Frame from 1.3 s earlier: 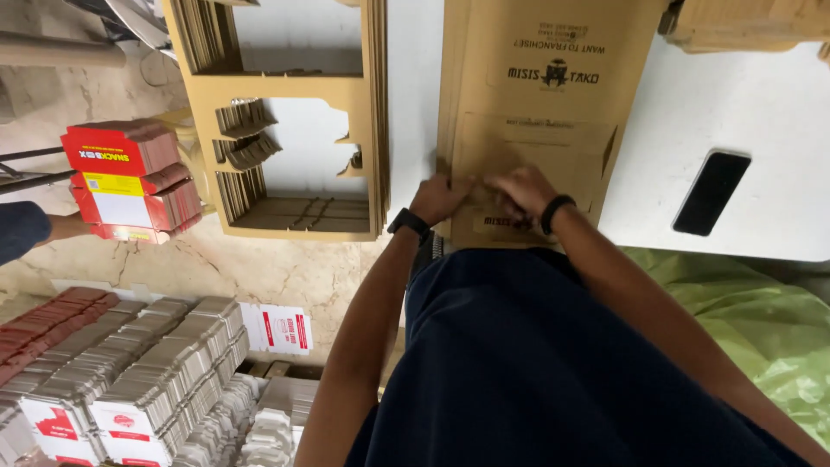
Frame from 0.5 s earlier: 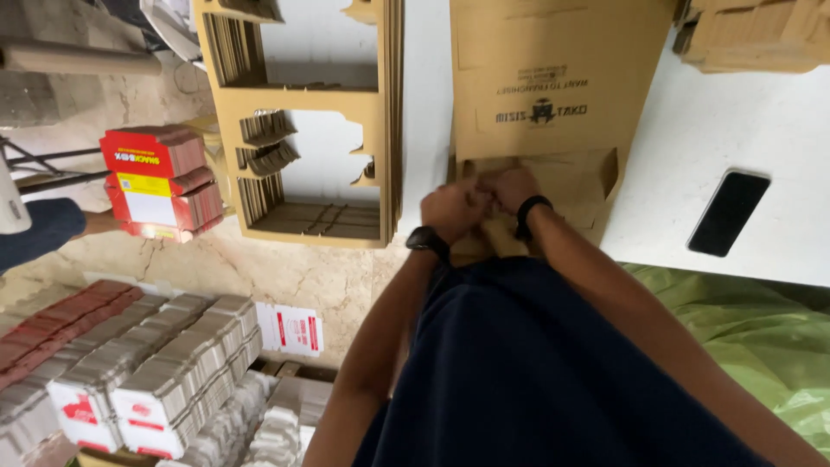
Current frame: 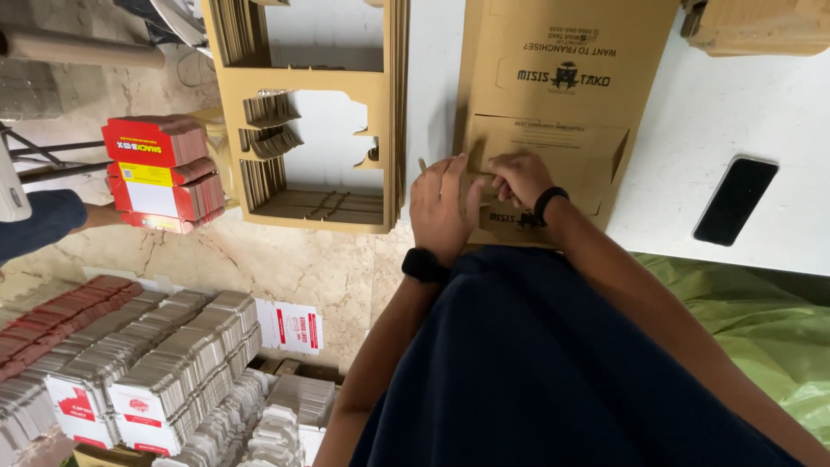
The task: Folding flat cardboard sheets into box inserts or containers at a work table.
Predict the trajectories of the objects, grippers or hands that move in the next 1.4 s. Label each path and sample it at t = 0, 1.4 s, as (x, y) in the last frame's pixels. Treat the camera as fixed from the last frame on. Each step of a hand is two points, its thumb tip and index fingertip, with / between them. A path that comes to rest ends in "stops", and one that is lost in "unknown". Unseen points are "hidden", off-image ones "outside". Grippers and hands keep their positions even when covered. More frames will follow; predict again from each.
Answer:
left hand: (480, 179)/(460, 155) (483, 179)/(467, 185)
right hand: (489, 164)/(491, 185) (472, 198)/(487, 216)

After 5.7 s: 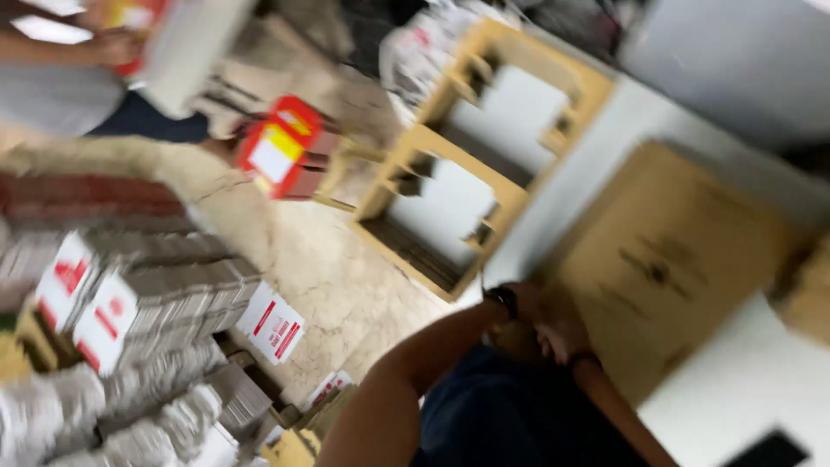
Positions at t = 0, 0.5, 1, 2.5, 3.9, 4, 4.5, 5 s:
bunch of large die-cut brown cardboard sheets: (642, 285) (642, 287) (640, 282) (636, 285) (644, 285) (645, 285) (660, 299) (661, 297)
left hand: (561, 334)/(567, 327) (545, 307)/(534, 308) (569, 305)/(544, 301) (551, 292)/(539, 280) (548, 332)/(534, 302) (553, 343)/(544, 308) (583, 358)/(583, 323) (555, 345)/(551, 301)
right hand: (531, 305)/(543, 346) (548, 320)/(543, 334) (557, 322)/(556, 334) (545, 330)/(550, 341) (628, 391)/(630, 402) (639, 404)/(648, 424) (650, 393)/(643, 405) (647, 388)/(628, 388)

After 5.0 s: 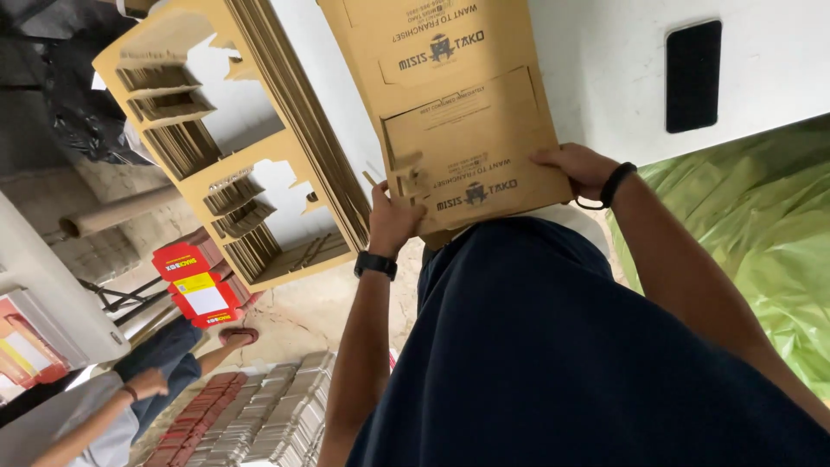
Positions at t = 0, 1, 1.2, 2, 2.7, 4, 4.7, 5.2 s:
left hand: (426, 210)/(397, 181) (532, 150)/(476, 83) (526, 145)/(472, 88) (523, 179)/(487, 91) (508, 162)/(482, 94) (505, 139)/(465, 80) (512, 146)/(461, 83) (508, 147)/(461, 83)
right hand: (523, 151)/(525, 162) (540, 159)/(549, 151) (539, 159)/(549, 151) (524, 159)/(518, 168) (540, 138)/(553, 133) (521, 142)/(554, 157) (501, 119)/(519, 145) (537, 99)/(536, 130)

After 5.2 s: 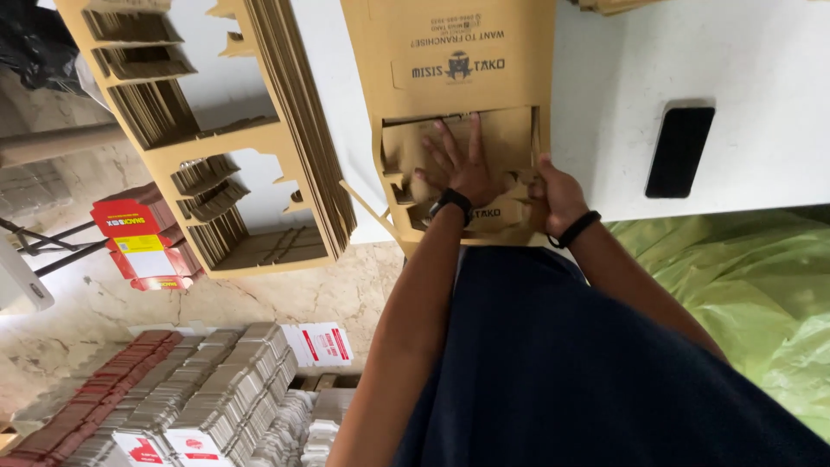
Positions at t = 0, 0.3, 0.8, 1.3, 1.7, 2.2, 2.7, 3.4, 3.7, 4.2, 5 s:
bunch of large die-cut brown cardboard sheets: (459, 97) (462, 102) (456, 97) (452, 119) (460, 132) (454, 133) (450, 112) (458, 109) (452, 105) (456, 103) (466, 126)
bunch of brown printed cardboard box blanks: (459, 169) (460, 175) (460, 175) (464, 188) (476, 224) (492, 308) outside outside outside (802, 127) (805, 141)
left hand: (505, 189)/(475, 118) (501, 219)/(498, 184) (485, 237)/(476, 225) (486, 238)/(481, 223) (483, 233)/(480, 221) (477, 212)/(461, 218) (474, 245)/(465, 250) (475, 249)/(474, 241) (473, 248)/(475, 239) (478, 248)/(475, 235) (479, 238)/(474, 232)
right hand: (545, 153)/(537, 181) (531, 169)/(530, 178) (510, 230)/(516, 225) (486, 209)/(505, 219) (485, 220)/(502, 224) (512, 277)/(537, 269) outside outside outside (812, 173)/(828, 211) (641, 177)/(698, 141)

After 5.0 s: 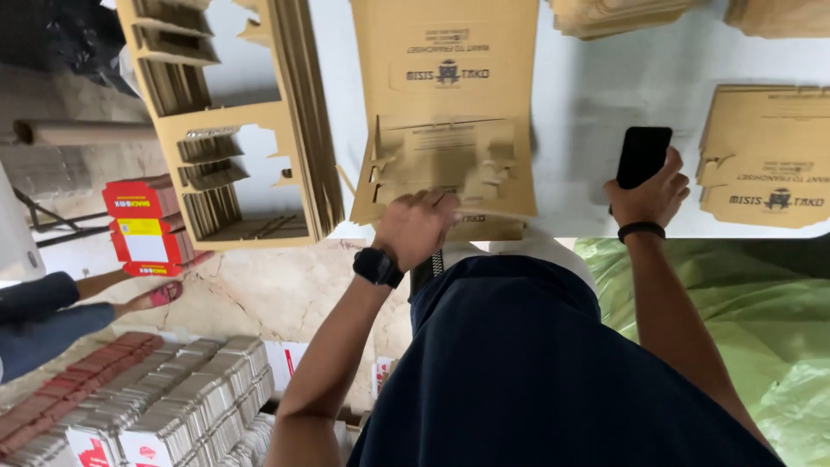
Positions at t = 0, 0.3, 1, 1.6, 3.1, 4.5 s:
bunch of large die-cut brown cardboard sheets: (446, 104) (431, 92) (201, 6) outside (448, 147) (449, 104)
black smartphone: (642, 162) (605, 159) (609, 168) stops
left hand: (452, 215)/(448, 209) (449, 145)/(441, 139) outside unknown
right hand: (618, 184)/(670, 150) (586, 187)/(628, 150) (521, 198)/(552, 172) (511, 228)/(541, 154) (489, 228)/(539, 234) (595, 236)/(617, 221)

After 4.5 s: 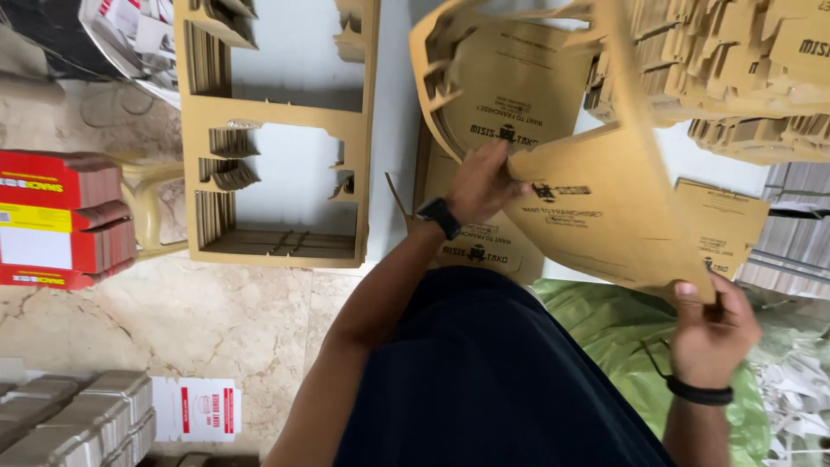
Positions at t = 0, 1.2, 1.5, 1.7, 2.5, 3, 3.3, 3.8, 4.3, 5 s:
bunch of large die-cut brown cardboard sheets: (571, 156) (501, 166) (495, 164) (497, 166) (499, 162) (498, 156) (499, 163) (502, 170) (496, 166) (485, 162)
left hand: (528, 188)/(511, 165) (476, 205)/(487, 164) (430, 239)/(409, 238) (438, 239)/(422, 235) (438, 249)/(416, 243) (434, 242)/(420, 245) (423, 256)/(434, 242) (421, 269)/(439, 270) (419, 263)/(422, 264) (484, 271)/(475, 267)
right hand: (681, 284)/(702, 274) (533, 247)/(529, 240) (538, 245)/(532, 241) (540, 246)/(534, 242) (428, 258)/(448, 267) (441, 243)/(455, 257) (438, 248)/(453, 263) (469, 270)/(491, 279) (477, 266)/(491, 274) (526, 272)/(538, 277)

